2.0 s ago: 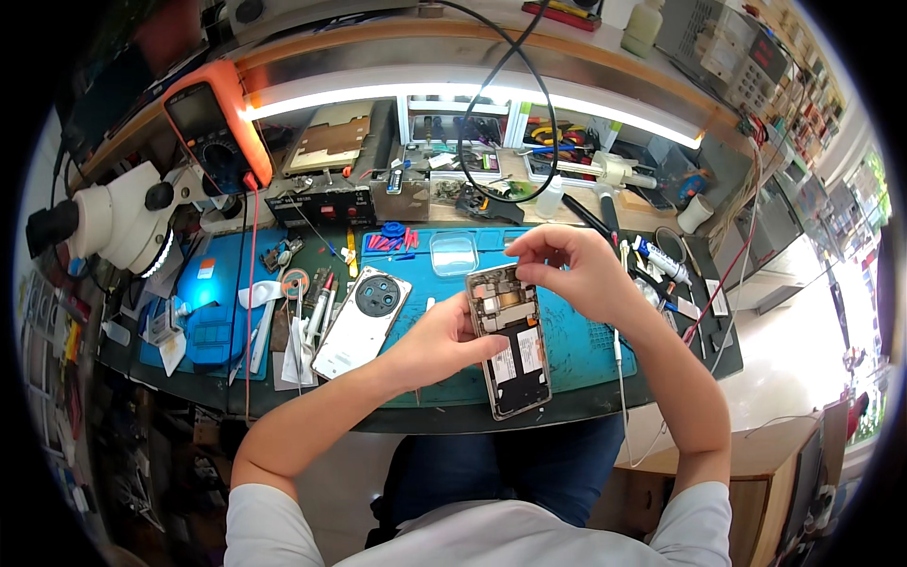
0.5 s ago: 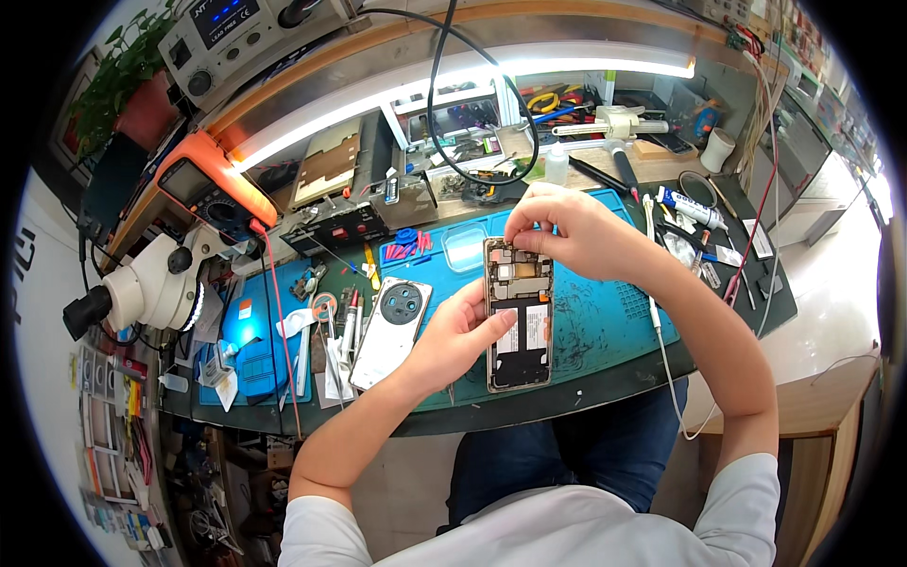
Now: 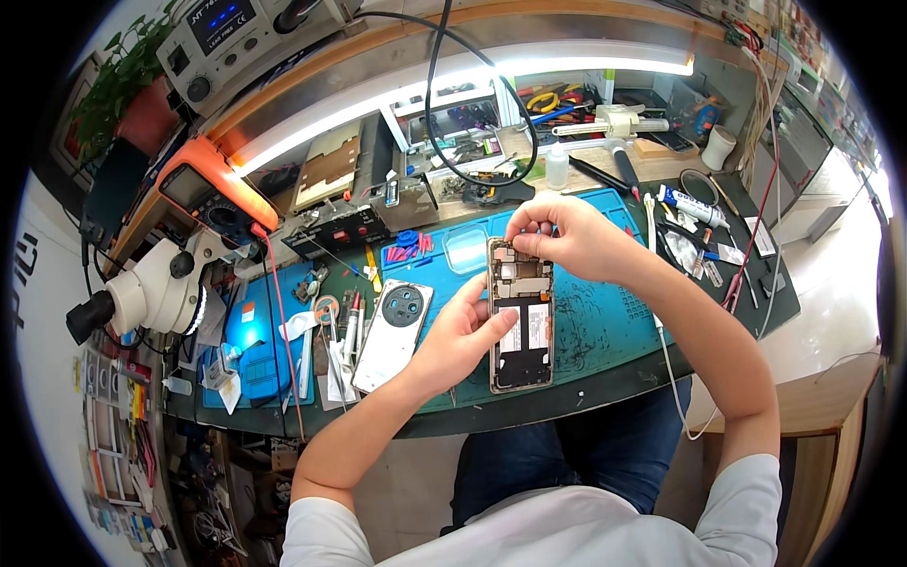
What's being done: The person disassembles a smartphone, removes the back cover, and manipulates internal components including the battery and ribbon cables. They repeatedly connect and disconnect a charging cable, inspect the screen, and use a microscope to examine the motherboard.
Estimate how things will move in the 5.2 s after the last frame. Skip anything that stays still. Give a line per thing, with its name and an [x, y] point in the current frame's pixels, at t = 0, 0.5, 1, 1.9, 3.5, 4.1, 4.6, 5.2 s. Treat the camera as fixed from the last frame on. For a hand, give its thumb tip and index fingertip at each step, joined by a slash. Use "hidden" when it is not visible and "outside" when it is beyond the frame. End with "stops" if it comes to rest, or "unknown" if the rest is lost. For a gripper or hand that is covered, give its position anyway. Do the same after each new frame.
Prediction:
opened smartphone body: [522, 315] [523, 316] [516, 307] [510, 330] hidden [537, 318] stops
phone motherboard: [520, 271] [521, 270] [525, 264] [524, 289] hidden [392, 435] [276, 448] [276, 479]
left hand: [518, 314]/[515, 272] [520, 315]/[516, 268] [507, 299]/[505, 268] [507, 308]/[504, 276] [249, 510]/[228, 499] [206, 528]/[186, 521] [270, 450]/[261, 411] [269, 479]/[269, 468]
right hand: [514, 247]/[514, 242] [505, 245]/[514, 243] [515, 237]/[519, 234] [539, 261]/[538, 245] unknown

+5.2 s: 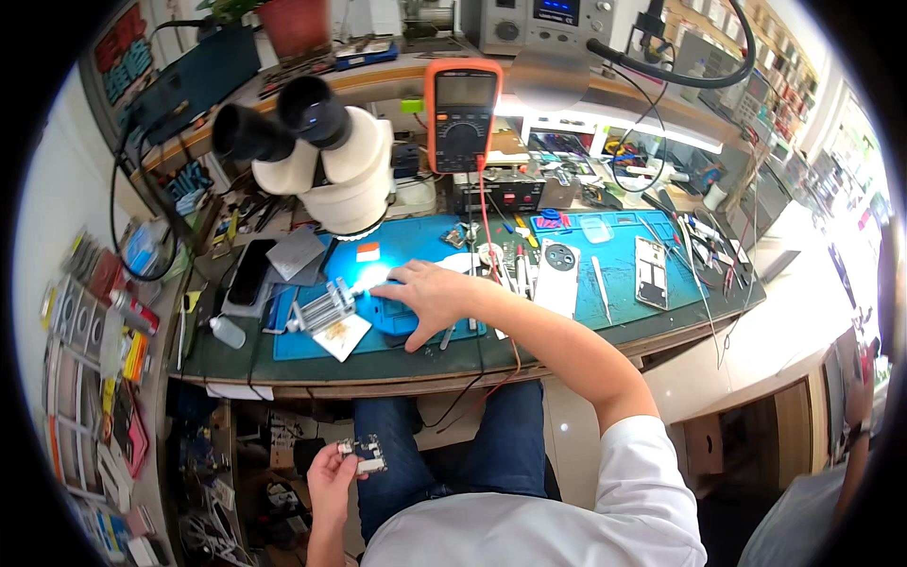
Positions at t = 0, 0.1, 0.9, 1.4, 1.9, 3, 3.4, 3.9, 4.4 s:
phone motherboard: [363, 455] [364, 451] [357, 294] [328, 308] [337, 298] stops
left hand: [354, 455]/[351, 441] [354, 449]/[351, 436] [310, 309]/[303, 283] [311, 312]/[316, 297] [294, 309]/[281, 278] [319, 317]/[321, 293] [313, 294]/[317, 272] [314, 294]/[317, 270] [321, 301]/[318, 268]
right hand: [419, 346]/[381, 290] [423, 347]/[391, 287] [372, 299]/[376, 293] [353, 327]/[345, 284] [357, 321]/[333, 269] [345, 301]/[338, 283] [345, 289]/[347, 288] [347, 291]/[346, 282] [342, 290]/[341, 266]

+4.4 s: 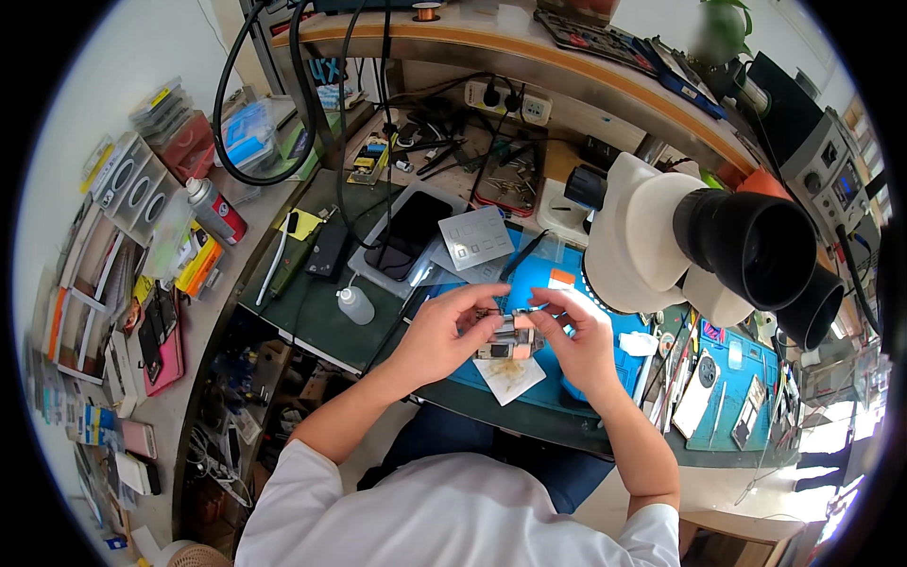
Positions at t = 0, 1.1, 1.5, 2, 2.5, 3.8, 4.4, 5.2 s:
phone motherboard: [512, 333] [497, 333] [495, 333] [496, 333] [497, 332] [495, 333] [497, 331] [558, 305]
metal circuit board clamp: [506, 342] [499, 338] [499, 336] [504, 335] [503, 334] [502, 333] [503, 333] [565, 307]
left hand: [493, 326]/[504, 285] [491, 371]/[489, 290] [488, 369]/[488, 291] [483, 367]/[481, 287] [484, 367]/[482, 287] [485, 367]/[483, 288] [470, 364]/[472, 287] [534, 325]/[540, 251]
right hand: [526, 326]/[534, 297] [510, 363]/[502, 286] [507, 358]/[502, 288] [517, 356]/[518, 287] [551, 339]/[547, 322] [551, 340]/[550, 324] [549, 339]/[550, 324] [601, 315]/[607, 310]

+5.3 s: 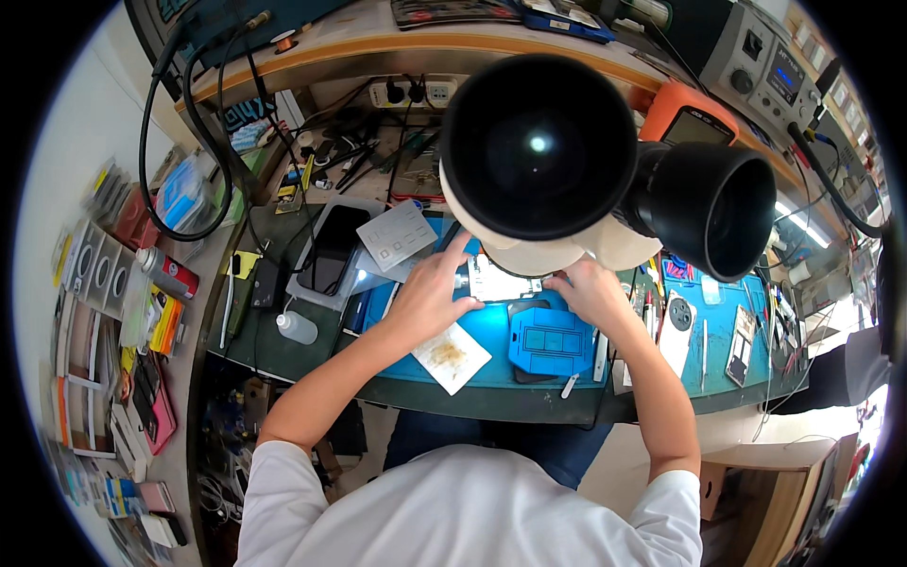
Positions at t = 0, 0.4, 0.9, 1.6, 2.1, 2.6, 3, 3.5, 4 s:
phone motherboard: [499, 281] [493, 283] [491, 278] [482, 285] [475, 283] [472, 278] [461, 274] [459, 264] [506, 283]
metal circuit board clamp: [503, 282] [495, 285] [495, 280] [480, 289] [474, 290] [473, 285] [467, 279] [465, 267] [508, 284]
left hand: [477, 307]/[464, 232] [470, 300]/[459, 255] [469, 298]/[460, 251] [489, 315]/[462, 260] [440, 278]/[436, 263] [453, 236]/[459, 208] [442, 250]/[451, 214] [432, 282]/[442, 241] [483, 303]/[471, 268]
right hand: [546, 279]/[554, 274] [555, 301]/[562, 274] [719, 394]/[719, 387] [544, 298]/[548, 281] [521, 276]/[518, 272] [531, 293]/[534, 281] [534, 291]/[536, 278] [499, 296]/[513, 281] [553, 286]/[555, 266]

